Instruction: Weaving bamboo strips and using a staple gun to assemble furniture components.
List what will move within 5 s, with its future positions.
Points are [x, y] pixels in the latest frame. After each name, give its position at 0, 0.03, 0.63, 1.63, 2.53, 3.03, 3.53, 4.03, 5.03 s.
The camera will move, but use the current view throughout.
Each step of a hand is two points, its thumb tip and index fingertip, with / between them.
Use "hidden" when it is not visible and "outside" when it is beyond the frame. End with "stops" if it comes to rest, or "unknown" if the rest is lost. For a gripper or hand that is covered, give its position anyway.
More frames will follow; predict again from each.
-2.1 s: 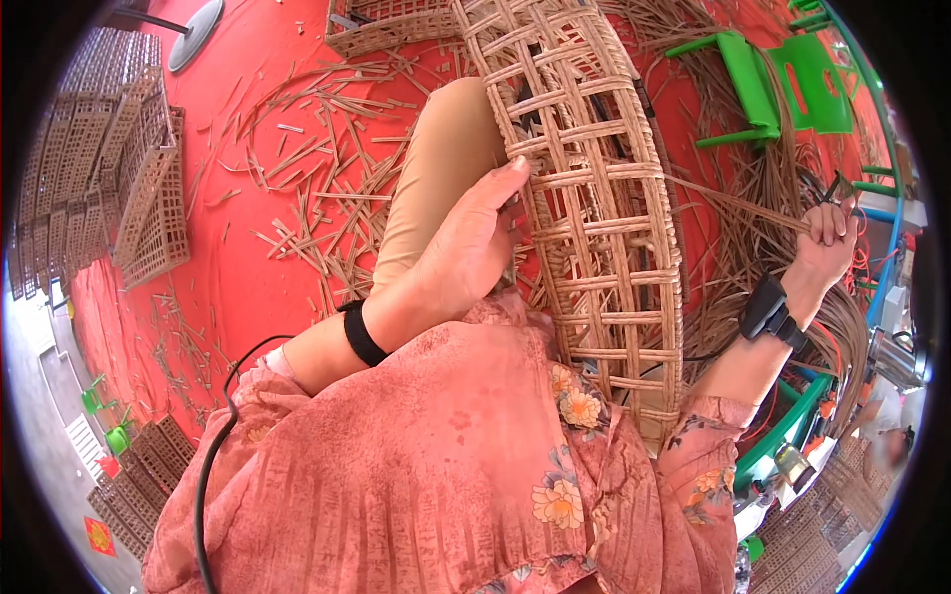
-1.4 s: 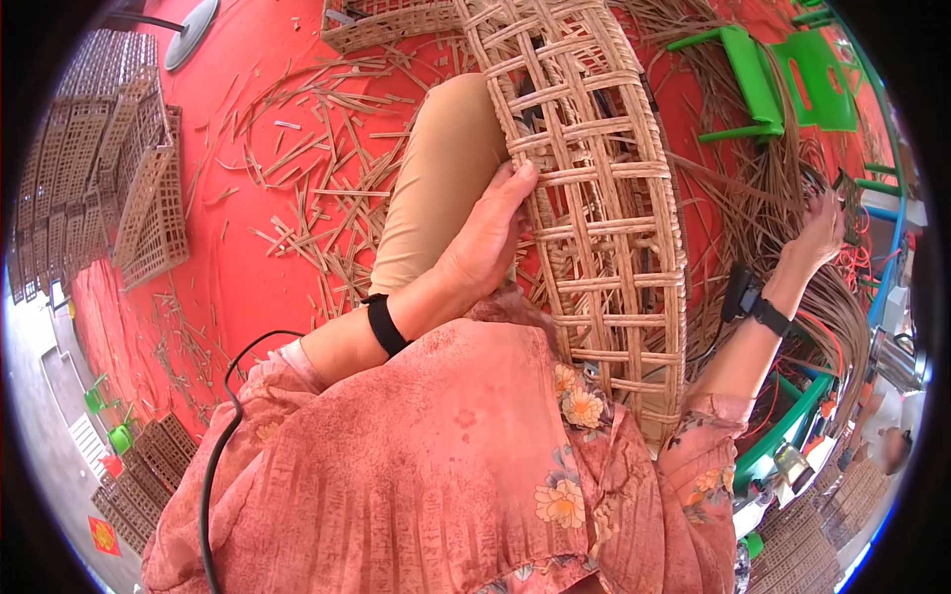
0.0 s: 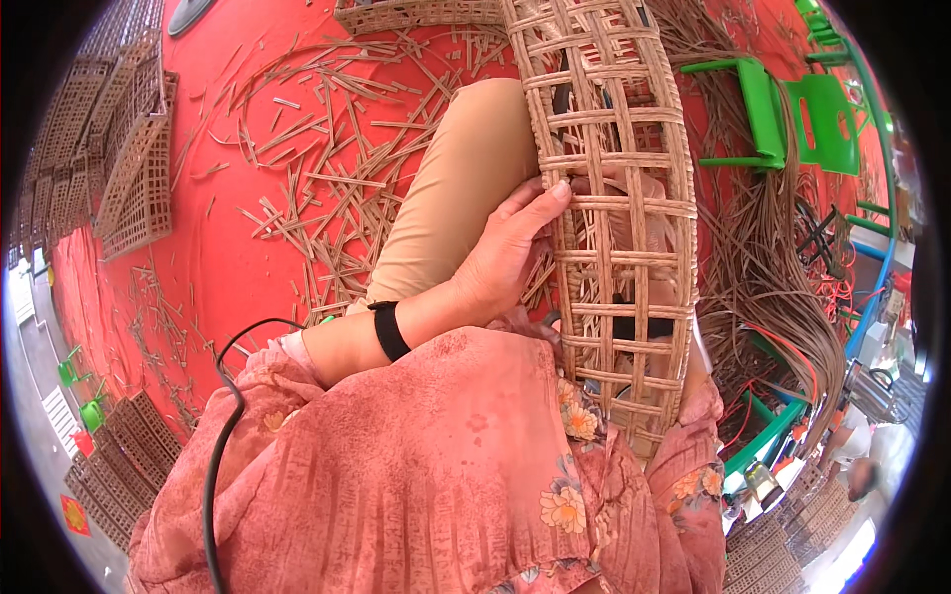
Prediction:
woven lattice basket: [620, 208] [617, 207] [620, 214] [620, 215] [622, 210] [625, 210] [614, 207] [621, 212] [659, 235]
left hand: [563, 187]/[579, 177] [558, 185]/[578, 177] [562, 185]/[583, 174] [562, 185]/[577, 171] [544, 172]/[579, 169] [552, 174]/[585, 168] [538, 177]/[573, 170] [539, 175]/[577, 172] [541, 148]/[605, 179]
right hand: [646, 179]/[622, 161] [642, 178]/[619, 160] [654, 190]/[637, 171] [823, 200]/[828, 176] [650, 187]/[642, 183] [646, 178]/[635, 171] [623, 178]/[603, 156] [626, 185]/[606, 157] [829, 263]/[826, 228]

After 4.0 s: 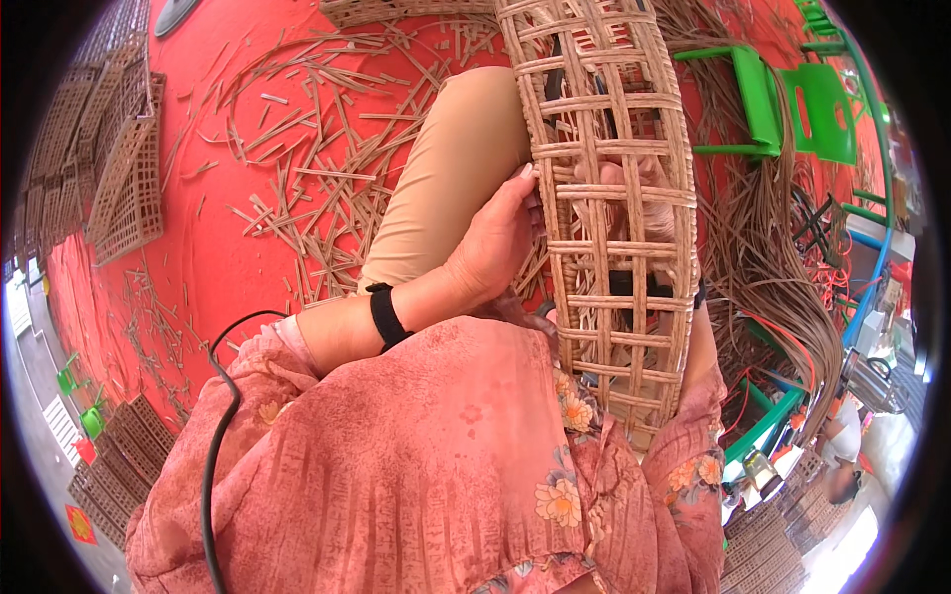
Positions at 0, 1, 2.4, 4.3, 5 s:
woven lattice basket: [612, 200] [652, 224] [724, 239] [675, 203] [670, 194]
long brown weaving strip: hidden hidden [673, 129] [489, 212] [467, 185]
left hand: [529, 164]/[567, 161] [530, 138]/[595, 167] [635, 106]/[677, 133] [606, 145]/[620, 158] [595, 145]/[580, 168]
right hand: [617, 173]/[597, 146] [825, 251]/[821, 216] [608, 134]/[576, 128] [648, 162]/[626, 129] [663, 161]/[633, 128]

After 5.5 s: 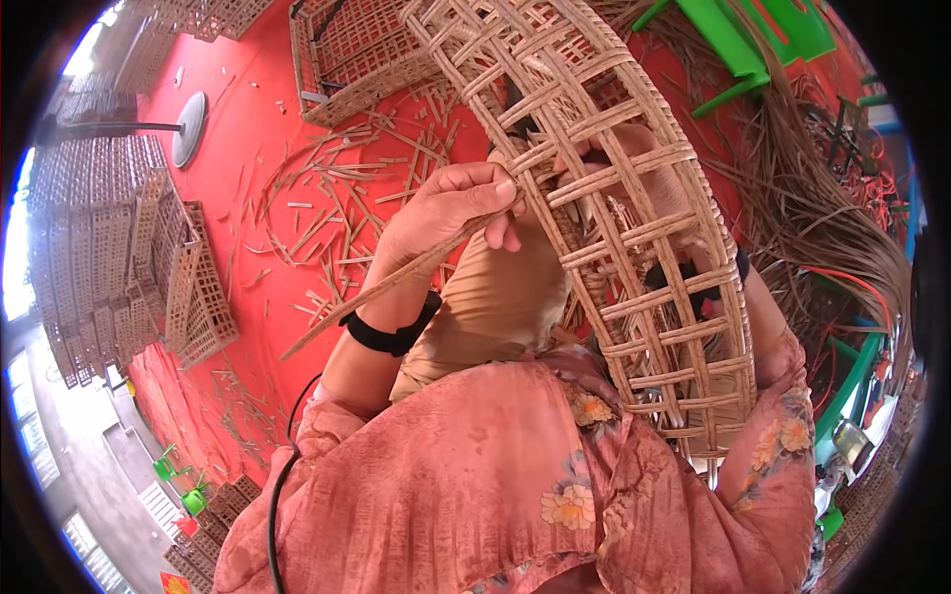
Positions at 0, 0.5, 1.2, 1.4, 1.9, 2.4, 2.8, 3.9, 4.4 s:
woven lattice basket: [612, 200] [621, 199] [621, 195] [635, 209] [671, 209] [689, 208] [719, 204] [739, 217] [733, 193]
long brown weaving strip: [398, 278] [400, 273] [437, 295] [408, 295] [441, 280] [464, 260] [587, 213] [537, 283] [553, 287]
left hand: [499, 181]/[508, 208] [508, 180]/[516, 207] [492, 223]/[500, 242] [489, 205]/[496, 225] [525, 187]/[527, 196] [527, 233]/[543, 210] [620, 232]/[619, 205] [708, 237]/[703, 256] [711, 251]/[706, 266]
right hand: [570, 164]/[562, 158] [579, 163]/[565, 133] [785, 210]/[763, 179] [819, 369]/[818, 323] [772, 458]/[782, 438] [817, 414]/[808, 402] [847, 386]/[839, 375] [864, 376]/[859, 363] [870, 365]/[866, 354]

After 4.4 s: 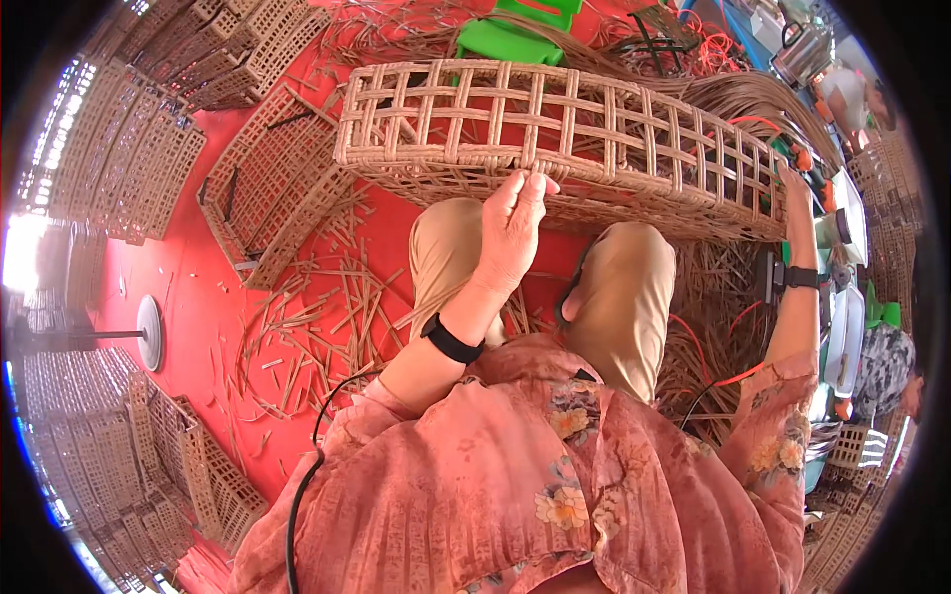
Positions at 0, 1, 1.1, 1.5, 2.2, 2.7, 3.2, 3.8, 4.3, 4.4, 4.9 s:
woven lattice basket: [565, 144] [619, 167] [578, 159] [561, 174] [494, 156] [488, 161] stops
long brown weaving strip: [461, 275] [494, 283] [466, 291] [467, 297] [469, 288] stops
gray pneumatic staple gun: hidden [835, 338] [814, 314] [828, 332] [461, 308] [470, 274] [464, 276] [477, 274] [470, 261] [481, 258] [548, 234]
left hand: [543, 178]/[556, 193] [538, 194]/[554, 207] [536, 190]/[552, 204] [543, 187]/[562, 205] [557, 193]/[577, 208] stops
right hand: [785, 163]/[780, 163] [807, 307]/[812, 311] [807, 306]/[812, 306] [833, 331]/[849, 311] [656, 294]/[664, 256] [654, 273]/[663, 236] [648, 267]/[660, 234] [642, 258]/[658, 234] [637, 245]/[663, 233] [638, 245]/[664, 233] [651, 250]/[668, 233]

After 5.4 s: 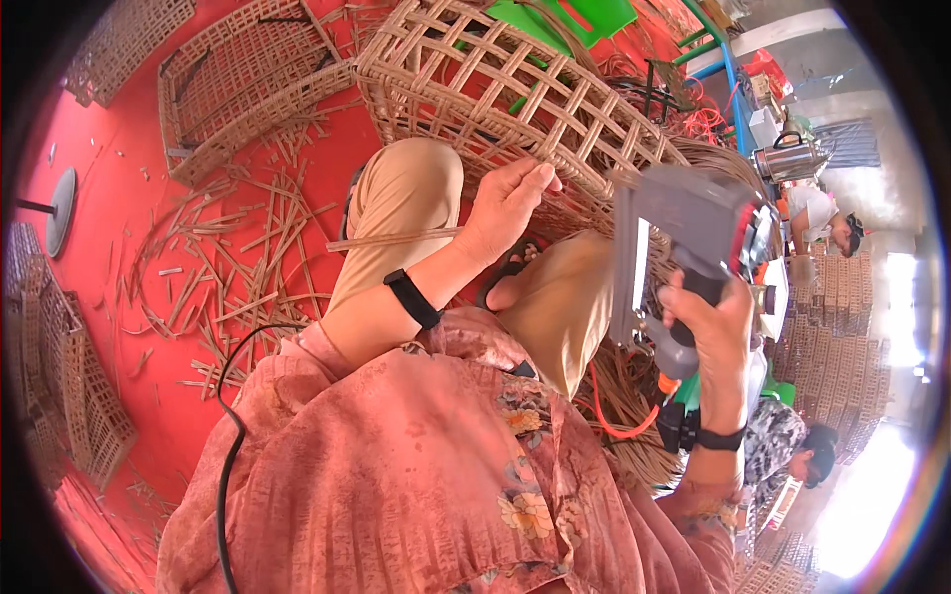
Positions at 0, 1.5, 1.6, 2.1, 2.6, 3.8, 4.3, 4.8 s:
woven lattice basket: [528, 122] [560, 158] [572, 155] [558, 154] [558, 138] stops
long brown weaving strip: [438, 233] hidden hidden [503, 205] [509, 256] [455, 257] [455, 256] [446, 256]
gray pneumatic staple gun: [687, 255] [737, 356] [727, 363] stops
purple-handled snips: hidden hidden hidden hidden [679, 318] [591, 192] [581, 187] [589, 186]
left hand: [554, 171]/[557, 195] [517, 136]/[502, 167] [530, 141]/[517, 170] [522, 163]/[520, 173] [648, 296]/[642, 274] [565, 212]/[569, 226] [560, 208]/[569, 223] [554, 207]/[563, 224]
right hand: [670, 289]/[684, 273] [708, 356]/[717, 358] [697, 393]/[706, 393] [707, 424]/[713, 429] [687, 344]/[674, 307] [593, 226]/[632, 172] [582, 219]/[619, 163] [594, 218]/[617, 170]

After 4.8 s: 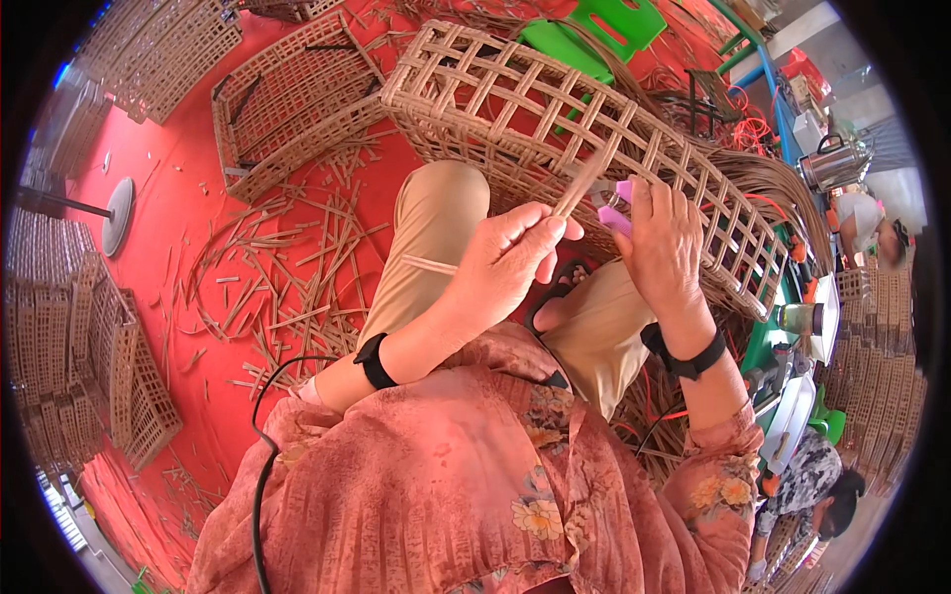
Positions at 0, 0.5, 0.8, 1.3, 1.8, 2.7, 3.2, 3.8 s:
purple-handled snips: [612, 200] [656, 197] [645, 214] [627, 208] [616, 195] stops
left hand: [562, 221]/[578, 238] [392, 132]/[366, 98] [556, 186]/[556, 146] [563, 155]/[560, 139] [560, 146]/[559, 138] [570, 153]/[557, 144] [570, 152]/[554, 146] [569, 149]/[548, 154]
right hand: [620, 233]/[638, 181] [634, 228]/[680, 183] [634, 244]/[681, 200] [630, 233]/[669, 188] [633, 227]/[646, 166] [634, 226]/[642, 171] [625, 222]/[640, 172] [614, 218]/[638, 181]

